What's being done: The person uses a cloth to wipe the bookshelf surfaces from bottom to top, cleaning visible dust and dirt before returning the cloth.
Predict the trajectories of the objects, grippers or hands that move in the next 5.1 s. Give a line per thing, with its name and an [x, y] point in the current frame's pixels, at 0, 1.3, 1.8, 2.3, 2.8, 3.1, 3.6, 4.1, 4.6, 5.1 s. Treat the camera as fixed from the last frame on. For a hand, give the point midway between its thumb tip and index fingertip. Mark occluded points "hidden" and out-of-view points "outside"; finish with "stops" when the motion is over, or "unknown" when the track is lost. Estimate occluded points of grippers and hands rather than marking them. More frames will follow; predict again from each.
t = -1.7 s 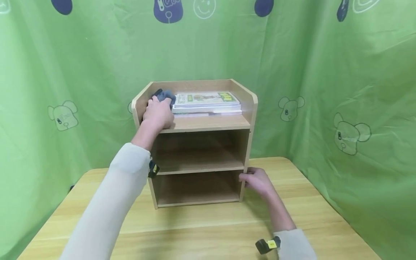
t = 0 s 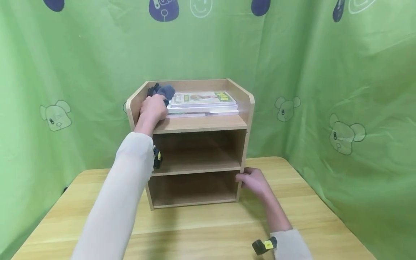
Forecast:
gray and green cleaning cloth: [161, 94] [161, 95] [162, 93] [160, 96] [158, 102] [159, 102] [162, 93] [162, 94] [159, 103] [165, 107]
left hand: [174, 107] [173, 110] [173, 104] [172, 117] [174, 123] [175, 121] [173, 107] [174, 107] [172, 121] [183, 115]

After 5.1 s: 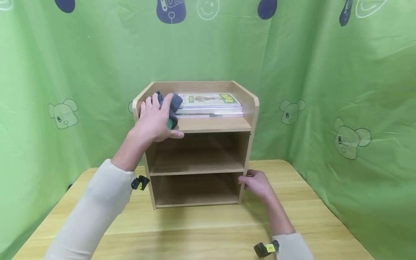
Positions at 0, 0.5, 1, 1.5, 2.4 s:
gray and green cleaning cloth: [170, 108] [169, 114] [151, 70] [150, 98] hidden
left hand: [188, 116] [179, 122] [153, 79] [164, 109] unknown

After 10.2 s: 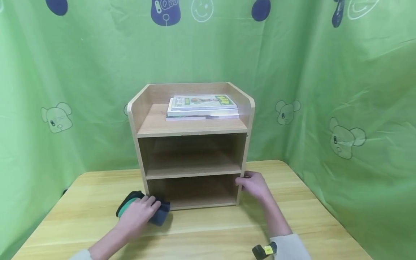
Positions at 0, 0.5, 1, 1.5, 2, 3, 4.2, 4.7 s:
gray and green cleaning cloth: [144, 207] [133, 153] [132, 151] [147, 198] [149, 212] [145, 165] [162, 134] [218, 131]
left hand: [162, 207] [150, 156] [151, 154] [161, 197] [167, 213] [156, 166] [190, 138] [244, 136]

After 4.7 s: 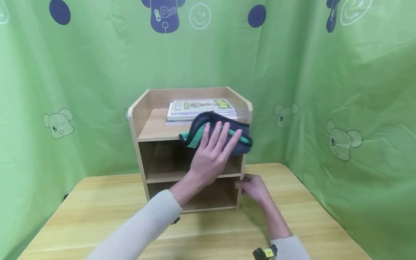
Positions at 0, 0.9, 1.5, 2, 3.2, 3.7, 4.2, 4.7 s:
gray and green cleaning cloth: [216, 134] [187, 136] [155, 138] [197, 134] [158, 134] [151, 149] [148, 179] [148, 182]
left hand: [242, 139] [212, 144] [183, 144] [225, 139] [186, 141] [175, 156] [166, 184] [165, 188]

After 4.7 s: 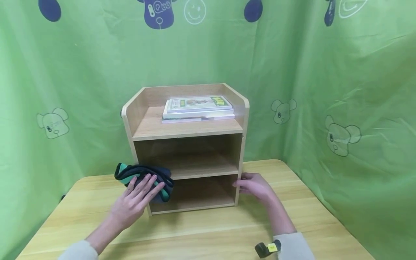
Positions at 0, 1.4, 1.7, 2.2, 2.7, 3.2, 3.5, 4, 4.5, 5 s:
gray and green cleaning cloth: [145, 182] [215, 169] [195, 170] [157, 180] [159, 180] [192, 176] [213, 169] [207, 171] [167, 176] [179, 187]
left hand: [163, 188] [239, 182] [218, 183] [177, 190] [177, 192] [211, 184] [235, 179] [228, 181] [191, 182] [201, 187]

